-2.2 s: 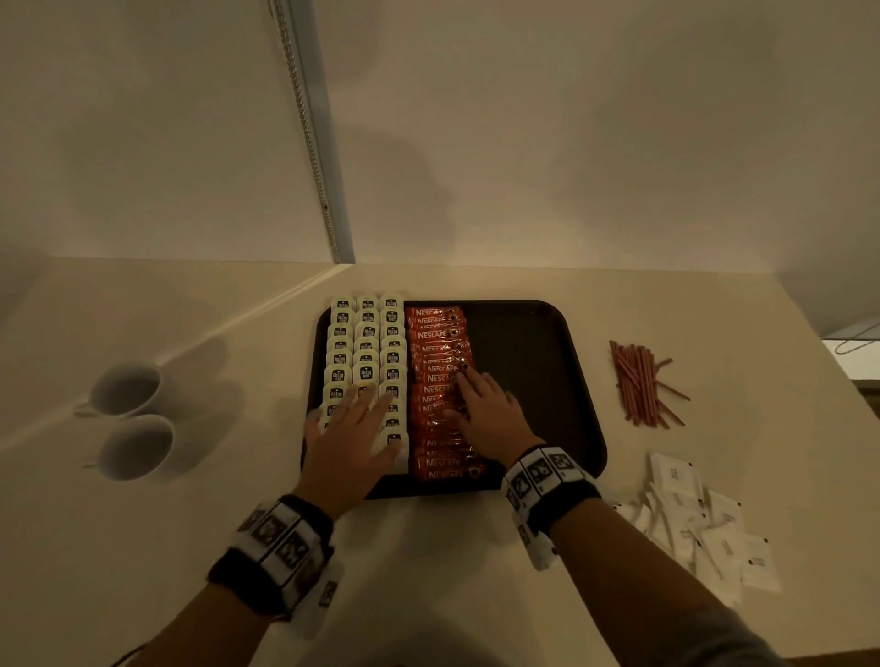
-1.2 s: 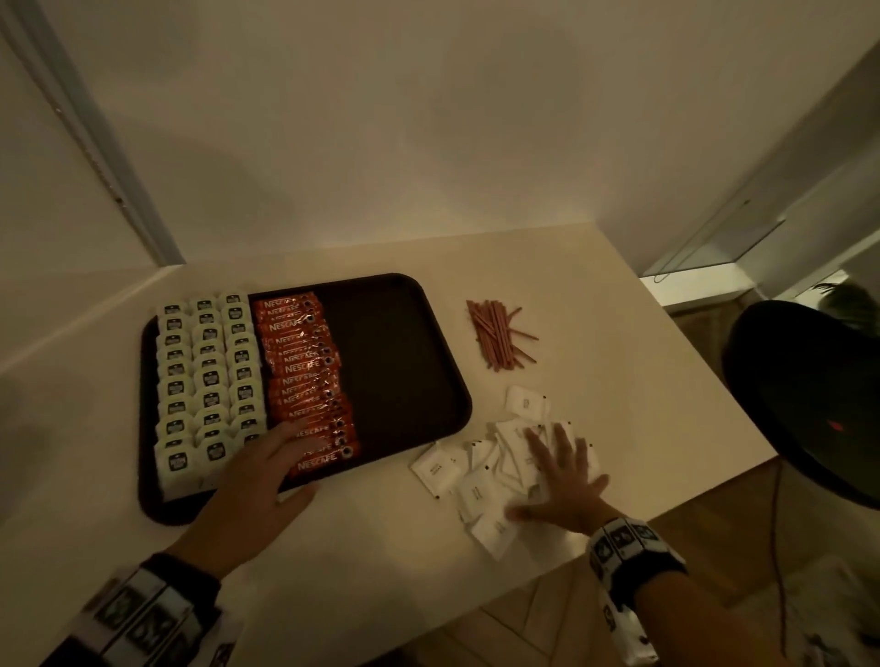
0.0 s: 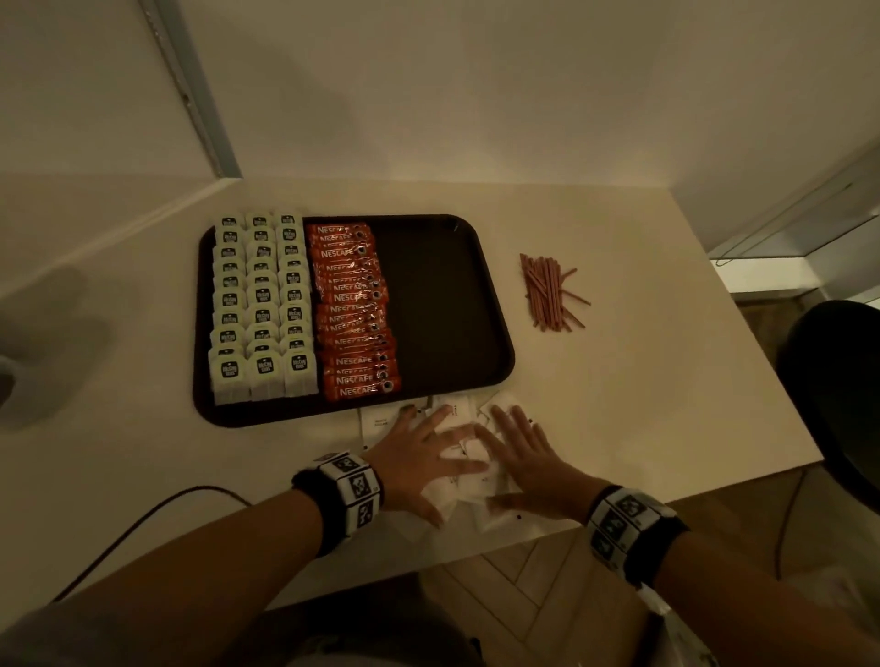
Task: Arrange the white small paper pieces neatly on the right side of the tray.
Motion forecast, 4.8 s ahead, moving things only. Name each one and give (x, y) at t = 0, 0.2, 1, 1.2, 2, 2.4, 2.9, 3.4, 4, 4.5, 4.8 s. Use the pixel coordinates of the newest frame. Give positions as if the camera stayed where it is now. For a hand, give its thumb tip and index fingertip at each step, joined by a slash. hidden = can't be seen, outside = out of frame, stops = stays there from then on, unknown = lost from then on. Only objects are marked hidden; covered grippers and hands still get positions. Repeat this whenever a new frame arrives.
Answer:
pile of white sugar packets: (461, 461) (410, 469) (358, 477) (363, 475) (366, 477) (378, 473) stops
bunch of white sugar packets: hidden hidden hidden hidden (369, 447) (362, 381) (291, 262) (302, 237) (264, 220) (261, 219) (245, 204)
white sugar packet: hidden hidden hidden hidden hidden hidden hidden hidden (303, 183) (309, 190) (400, 184)
left hand: (444, 524)/(488, 459) (391, 532)/(434, 469) (312, 539)/(320, 454) (308, 537)/(319, 451) (308, 546)/(316, 449) (307, 364)/(306, 335) (276, 213)/(333, 215) (305, 209)/(326, 202) (296, 203)/(303, 185) (304, 222)/(292, 192) (248, 197)/(268, 176)
right hand: (485, 509)/(479, 424) (427, 518)/(419, 433) (326, 497)/(352, 420) (338, 521)/(349, 436) (360, 468)/(366, 419) (358, 369)/(355, 351) (279, 209)/(273, 166) (312, 194)/(312, 168) (342, 214)/(342, 175) (353, 227)/(338, 214) (421, 209)/(416, 198)

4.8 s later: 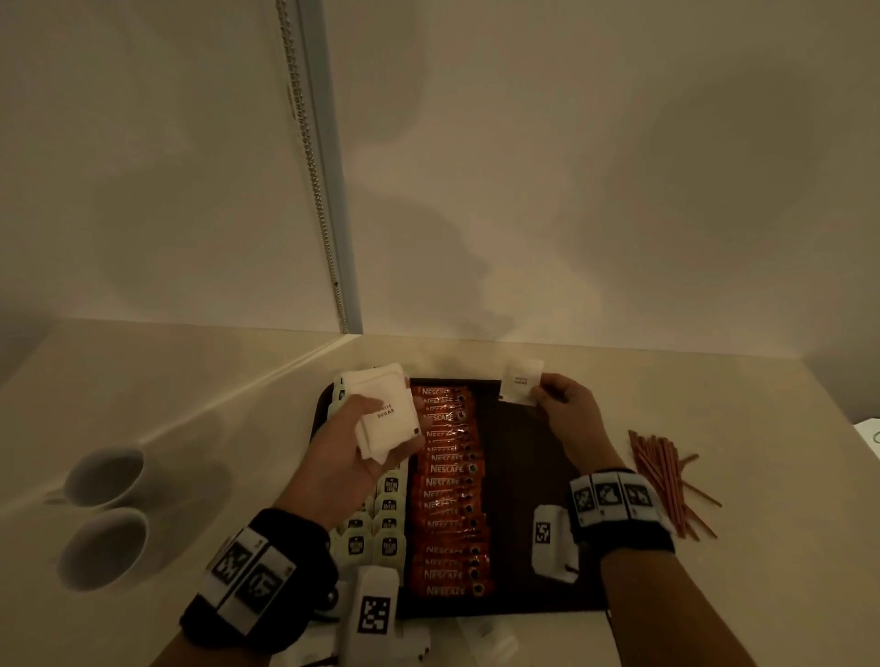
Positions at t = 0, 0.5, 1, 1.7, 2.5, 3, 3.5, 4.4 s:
bunch of white sugar packets: (382, 408) (382, 408) (378, 395) (395, 412) (380, 411) (382, 402) (362, 420) (362, 425)
white sugar packet: (521, 381) (491, 386) stops
white sugar packet: hidden hidden hidden hidden hidden (418, 408) (532, 398) (523, 394)
left hand: (386, 402)/(405, 383) (378, 398)/(391, 381) (381, 390)/(376, 372) (408, 417)/(401, 390) (392, 421)/(388, 397) (411, 408)/(406, 382) (374, 420)/(375, 397) (369, 424)/(373, 402)
right hand: (533, 391)/(529, 378) (506, 395)/(518, 387) (492, 361)/(498, 364) (469, 386)/(463, 397) (503, 393)/(511, 392) (423, 406)/(416, 399) (545, 397)/(549, 393) (534, 390)/(540, 390)

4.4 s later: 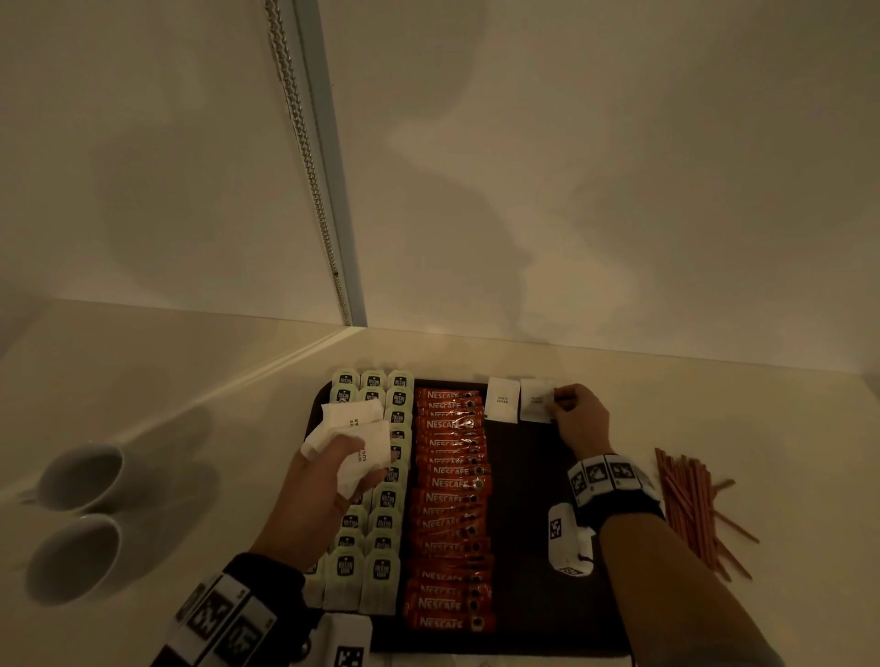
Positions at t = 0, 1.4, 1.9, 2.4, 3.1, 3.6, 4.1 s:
bunch of white sugar packets: (351, 440) (335, 403) (354, 427) (349, 436) (357, 416) (334, 395) (348, 421)
white sugar packet: hidden (398, 416) (457, 421) (506, 414) (504, 411) stops
white sugar packet: hidden hidden hidden hidden hidden (393, 394) (506, 397)
left hand: (359, 439)/(364, 414) (381, 410)/(374, 389) (371, 426)/(375, 409) (339, 424)/(356, 411) (358, 411)/(359, 385) (380, 397)/(375, 387) (350, 409)/(372, 398)
right hand: (549, 398)/(556, 398) (427, 410)/(422, 390) (477, 432)/(471, 423) (522, 420)/(528, 413) (468, 382)/(470, 384) (413, 416)/(412, 406) (526, 406)/(523, 402)

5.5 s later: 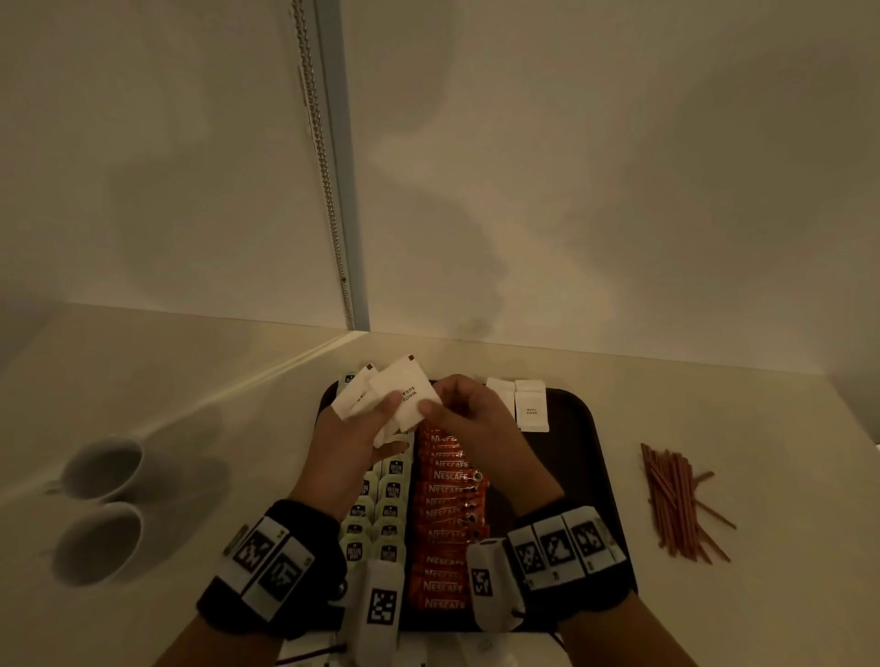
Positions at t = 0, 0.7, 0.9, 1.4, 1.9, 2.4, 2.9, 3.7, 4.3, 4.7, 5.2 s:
bunch of white sugar packets: (364, 397) (372, 397) (381, 400) (362, 401) (365, 398) (355, 383) (376, 399) (403, 404) hidden hidden hidden
white sugar packet: (406, 392) (423, 394) (440, 391) (508, 425) (497, 417) (497, 422) stops
white sugar packet: hidden hidden hidden hidden hidden (410, 388) (484, 394) (530, 418) (536, 422) (536, 422) hidden
white sugar packet: hidden hidden hidden hidden hidden hidden hidden hidden (420, 409) (441, 412) (513, 428)
left hand: (395, 393)/(384, 369) (410, 410)/(402, 382) (395, 405)/(397, 380) (366, 405)/(363, 378) (358, 400)/(363, 374) (386, 386)/(386, 374) (374, 394)/(387, 390) (397, 406)/(403, 389) (403, 395)/(398, 385) (428, 405)/(427, 397) (241, 544)/(265, 539)
right hand: (423, 403)/(425, 405) (429, 393)/(435, 393) (453, 397)/(449, 394) (518, 424)/(525, 417) (510, 417)/(519, 410) (432, 381)/(426, 383) (497, 405)/(492, 403) (544, 422)/(555, 420) (417, 429)/(424, 407) (459, 413)/(458, 418) (528, 435)/(526, 429)

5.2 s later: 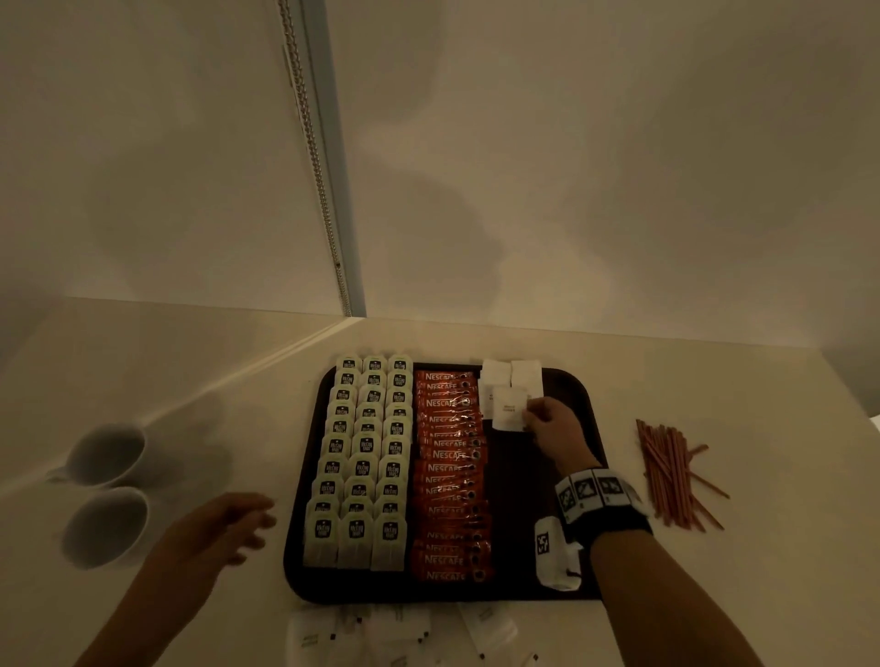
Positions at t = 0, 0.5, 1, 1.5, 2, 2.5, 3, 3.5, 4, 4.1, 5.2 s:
pile of white sugar packets: (406, 634) (406, 634) (406, 634) outside outside (420, 665) stops
white sugar packet: (510, 408) (525, 393) (527, 403) (527, 403) (527, 403) (527, 403) hidden hidden hidden hidden hidden
bunch of white sugar packets: hidden hidden hidden hidden hidden (348, 507) (362, 500) (394, 488) (399, 437) (403, 443) (394, 398)
white sugar packet: hidden hidden hidden hidden hidden hidden hidden hidden (449, 421) (462, 417) (528, 406)
left hand: (246, 524)/(268, 517) (141, 639)/(166, 626) outside outside outside (276, 532)/(335, 482) (361, 466)/(396, 450) (393, 430)/(418, 444) (432, 434)/(428, 409) (423, 439)/(433, 417) (386, 385)/(399, 363)
right hand: (525, 414)/(523, 409) (515, 408)/(522, 407) (477, 612)/(466, 569) outside/(333, 662) outside/(387, 643) (349, 528)/(323, 477) (403, 474)/(382, 429) (422, 448)/(425, 439) (473, 414)/(459, 412) (486, 409)/(474, 408) (530, 387)/(541, 384)

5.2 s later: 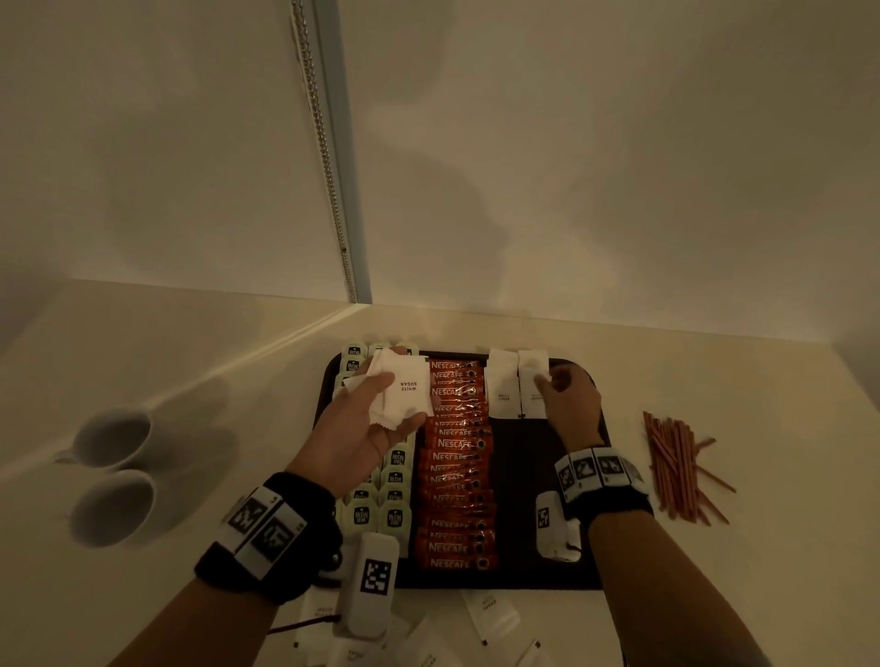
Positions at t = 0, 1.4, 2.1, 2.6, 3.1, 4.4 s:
bunch of white sugar packets: (400, 386) (377, 382) (384, 383) (363, 372) (380, 373) (397, 374)
white sugar packet: hidden (524, 392) (505, 407) hidden hidden hidden
white sugar packet: hidden hidden hidden (425, 359) (429, 390) (503, 414)
left hand: (392, 373)/(405, 351) (378, 373)/(389, 359) (389, 377)/(393, 364) (391, 365)/(390, 348) (417, 376)/(406, 358) (401, 372)/(398, 352)
right hand: (537, 377)/(548, 374) (533, 399)/(536, 387) (512, 403)/(524, 396) (446, 356)/(441, 356) (449, 393)/(440, 387) (460, 347)/(455, 346)

